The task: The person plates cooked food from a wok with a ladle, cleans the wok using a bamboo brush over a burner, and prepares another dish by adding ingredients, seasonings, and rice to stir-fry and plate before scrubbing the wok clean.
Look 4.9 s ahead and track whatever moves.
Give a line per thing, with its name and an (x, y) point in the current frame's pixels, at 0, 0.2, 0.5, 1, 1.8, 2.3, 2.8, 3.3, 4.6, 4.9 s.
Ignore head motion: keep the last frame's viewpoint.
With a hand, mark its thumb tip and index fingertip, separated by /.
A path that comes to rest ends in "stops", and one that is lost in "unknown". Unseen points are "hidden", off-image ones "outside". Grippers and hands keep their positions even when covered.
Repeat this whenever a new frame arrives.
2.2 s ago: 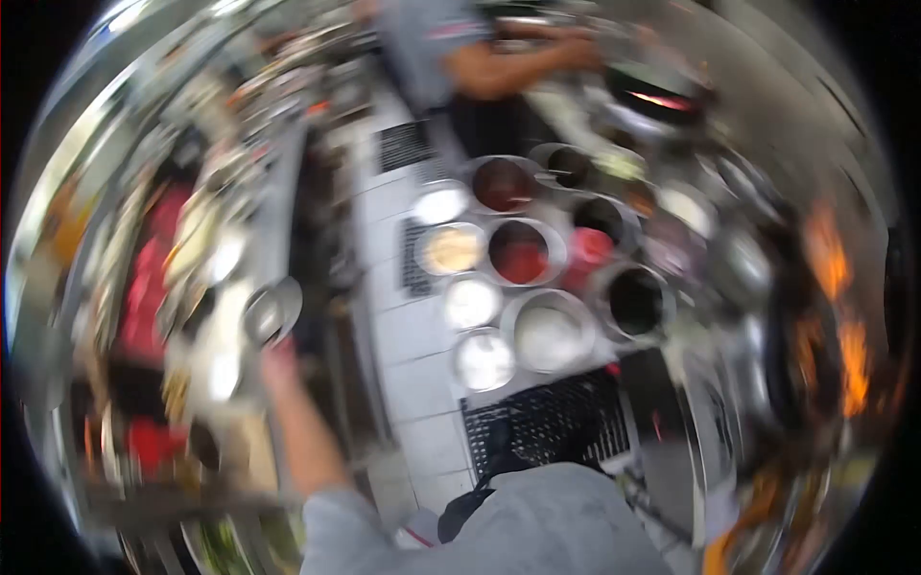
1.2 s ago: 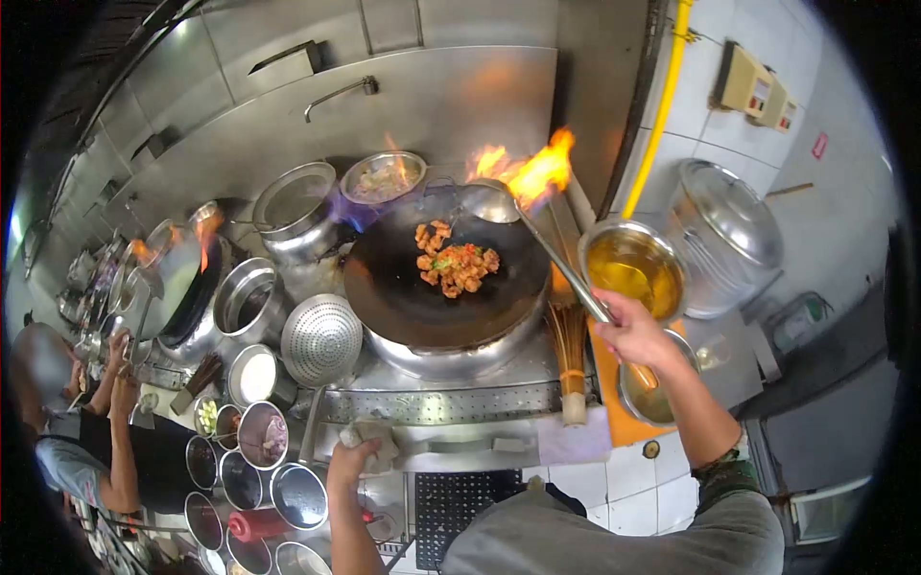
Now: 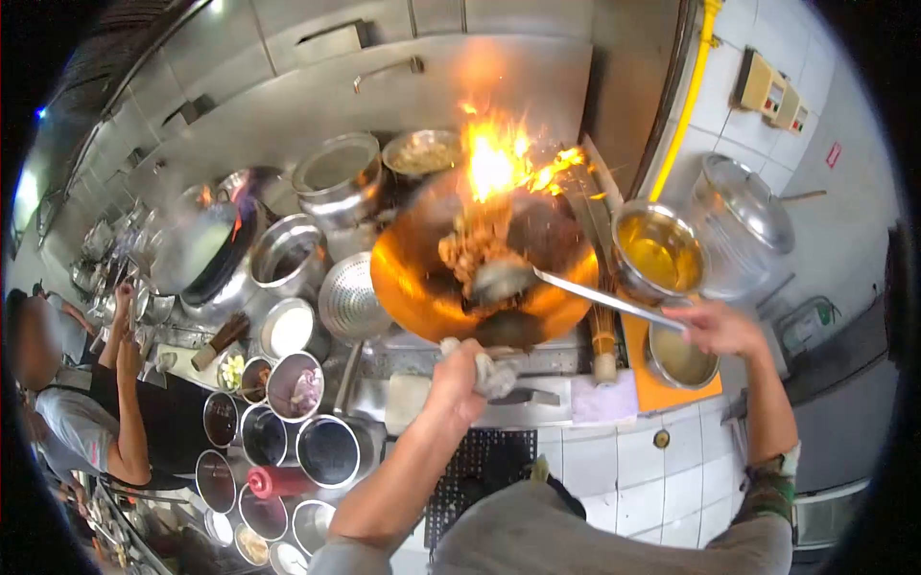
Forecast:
large black wok: (484, 262) (493, 245) (497, 267) (496, 255) (423, 333) outside outside outside outside outside
steel ladle with wooden handle: (590, 295) (578, 285) (584, 295) (595, 296) (559, 366) outside hidden outside outside outside
gray cloth: (489, 372) (494, 341) (490, 393) (491, 373) (506, 505) outside outside outside outside outside
left hand: (483, 343)/(489, 340) (489, 326)/(494, 332) (480, 373)/(490, 369) (479, 356)/(487, 348) (481, 491)/(488, 474) outside outside outside outside outside
right hand: (683, 339)/(666, 312) (663, 331)/(644, 304) (674, 344)/(655, 315) (652, 364)/(642, 326) (621, 360)/(593, 359) outside unknown

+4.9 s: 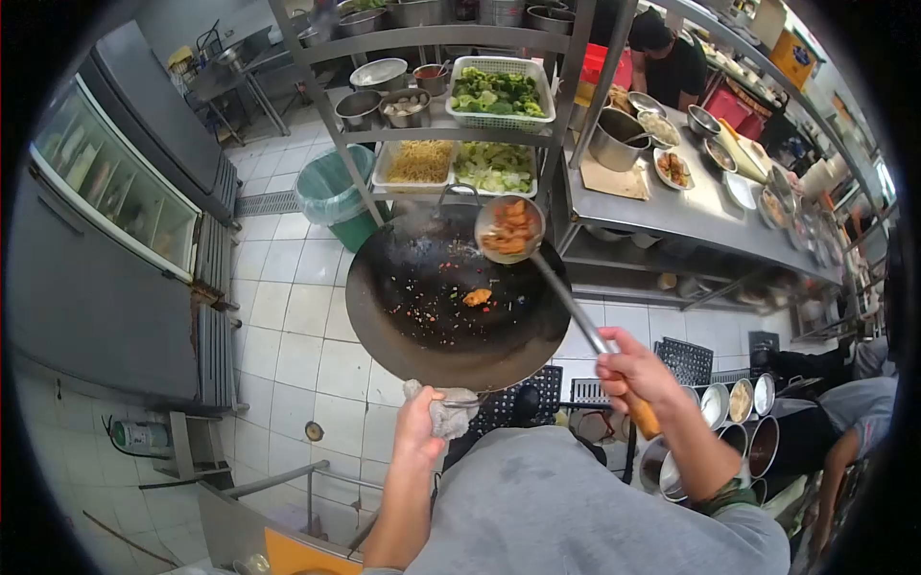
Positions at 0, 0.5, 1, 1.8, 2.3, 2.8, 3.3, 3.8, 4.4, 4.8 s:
large black wok: (459, 299) (459, 299) (553, 253) (627, 219) (595, 199) (614, 194) (747, 471) outside outside outside
steel ladle with wooden handle: (568, 305) (496, 357) (713, 207) (722, 181) (706, 154) (711, 158) outside hidden hidden hidden
gray cloth: (449, 411) (445, 395) (507, 378) (575, 306) (522, 272) (520, 254) (646, 426) outside outside (625, 569)
left hand: (438, 392)/(447, 382) (440, 379)/(444, 373) (526, 338)/(533, 333) (614, 254)/(615, 261) (545, 218)/(549, 227) (546, 205)/(555, 209) (706, 416)/(715, 421) outside outside outside
right hand: (602, 359)/(596, 340) (560, 394)/(543, 381) (724, 250)/(720, 237) (726, 215)/(729, 204) (705, 200)/(713, 185) (706, 183)/(711, 183) outside unknown

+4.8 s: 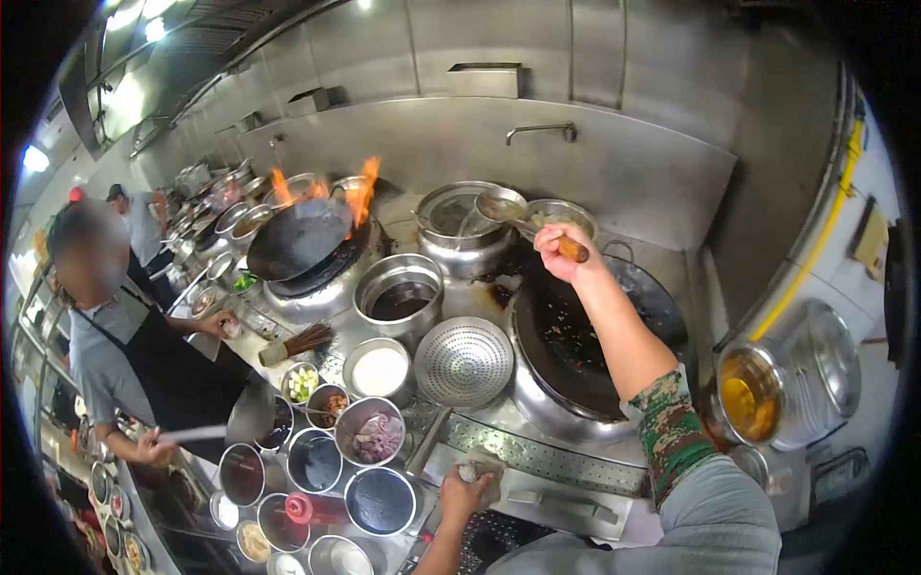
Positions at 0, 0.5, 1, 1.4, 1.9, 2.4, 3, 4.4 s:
large black wok: (599, 336) (599, 336) (607, 331) (605, 338) (617, 344) stops
steel ladle with wooden handle: (532, 226) (649, 320) (687, 320) (555, 222) (541, 237) (649, 380) (607, 394) (550, 366)
bamboo wok brush: (678, 465) (678, 465) (678, 465) (678, 465) (678, 465) (678, 465) (678, 465) (662, 364)
left hand: (493, 478)/(467, 471) (569, 443)/(552, 417) (624, 410)/(611, 412) (623, 415)/(613, 416) (613, 447)/(608, 419) (652, 415)/(676, 416) (595, 431)/(591, 435) (598, 396)/(591, 383)
right hand: (548, 225)/(557, 230) (662, 337)/(669, 339) (699, 377)/(703, 349) (569, 255)/(567, 235) (561, 236)/(565, 239) (675, 406)/(668, 385) (684, 486)/(675, 473) (709, 387)/(704, 365)

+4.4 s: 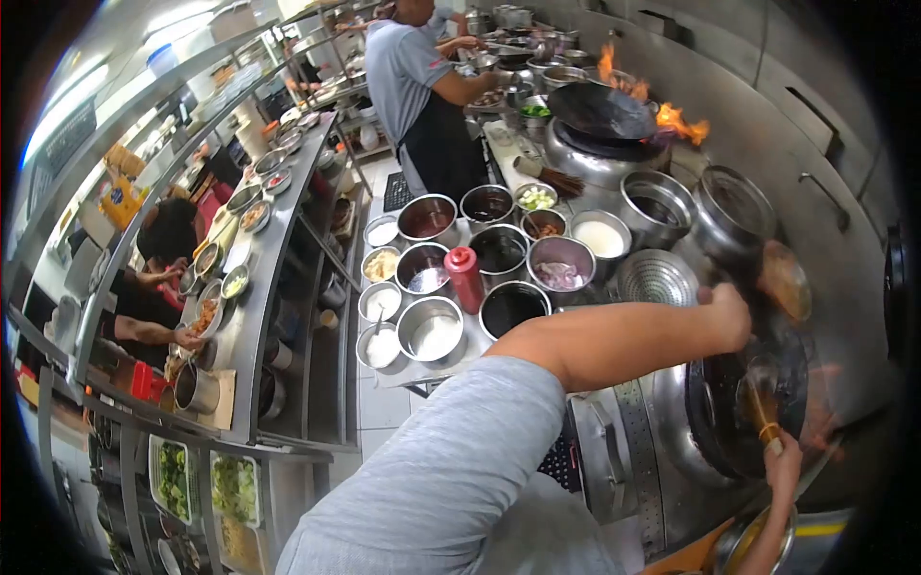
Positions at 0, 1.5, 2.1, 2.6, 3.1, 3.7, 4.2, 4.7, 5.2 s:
large black wok: (751, 395) (751, 395) (751, 395) (751, 395) (749, 388) (747, 366) (744, 228) (759, 163) (766, 180)
steel ladle with wooden handle: (712, 292) (770, 498) (774, 537) stops
gray cloth: (584, 354) (584, 354) (584, 354) (595, 344) (691, 403) (691, 391) (690, 246) (738, 179) (743, 184)
bamboo wok brush: (761, 410) (870, 415) (774, 372) (735, 331) (771, 427) (825, 457) (755, 508) (715, 525) (703, 520)
left hand: (723, 342)/(724, 335) (736, 525)/(747, 501) (610, 338)/(606, 311) (612, 336)/(601, 338) (712, 386)/(705, 399) (704, 352)/(705, 363) (717, 226)/(721, 234) (757, 173)/(743, 165) (762, 170)/(759, 171)

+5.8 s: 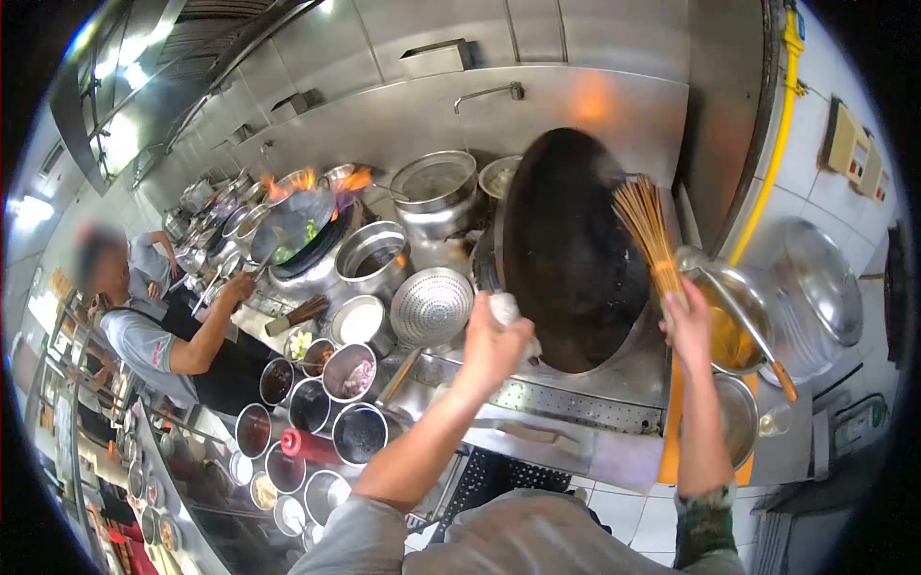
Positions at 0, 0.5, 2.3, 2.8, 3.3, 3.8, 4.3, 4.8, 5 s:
large black wok: (576, 252) (551, 287) (569, 277) stops
steel ladle with wooden handle: (741, 316) (741, 316) (741, 316) (741, 316) (757, 319) (761, 360) (735, 352) (678, 306) (686, 301)
gray cloth: (511, 319) (494, 357) (453, 401) (456, 414) stops
bamboo wok brush: (652, 244) (623, 331) (634, 402) (638, 412) stops
left hand: (521, 320)/(509, 303) (495, 350)/(492, 338) (464, 404)/(429, 381) (486, 533)/(477, 520) (469, 507)/(466, 506) (465, 492)/(463, 493) (456, 512)/(454, 514) outside/(445, 565) outside
right hand: (671, 294)/(678, 277) (657, 348)/(658, 325) (612, 452)/(630, 428) (706, 387)/(707, 373) (749, 424)/(750, 410) (746, 397)/(760, 380) (736, 390)/(742, 369) (676, 368)/(680, 335) (676, 401)/(685, 370)

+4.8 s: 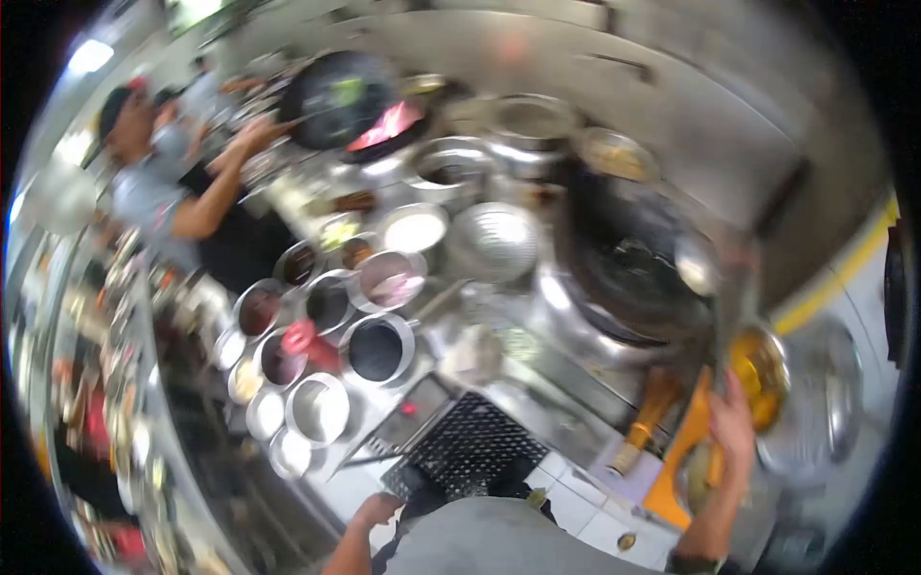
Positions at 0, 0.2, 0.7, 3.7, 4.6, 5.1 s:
steel ladle with wooden handle: (721, 342) (727, 349) hidden hidden (755, 384) (737, 371)
gray cloth: (472, 355) (472, 355) hidden hidden (481, 341) (586, 309)
left hand: (399, 516)/(403, 505) (333, 522)/(334, 528) (135, 429)/(139, 430) (201, 511)/(207, 507) (486, 357)/(478, 336) (606, 288)/(608, 295)
right hand: (714, 398)/(726, 369) (704, 429)/(719, 403) (385, 491)/(380, 482) (578, 538)/(592, 510) (733, 457)/(753, 427) (717, 454)/(740, 420)

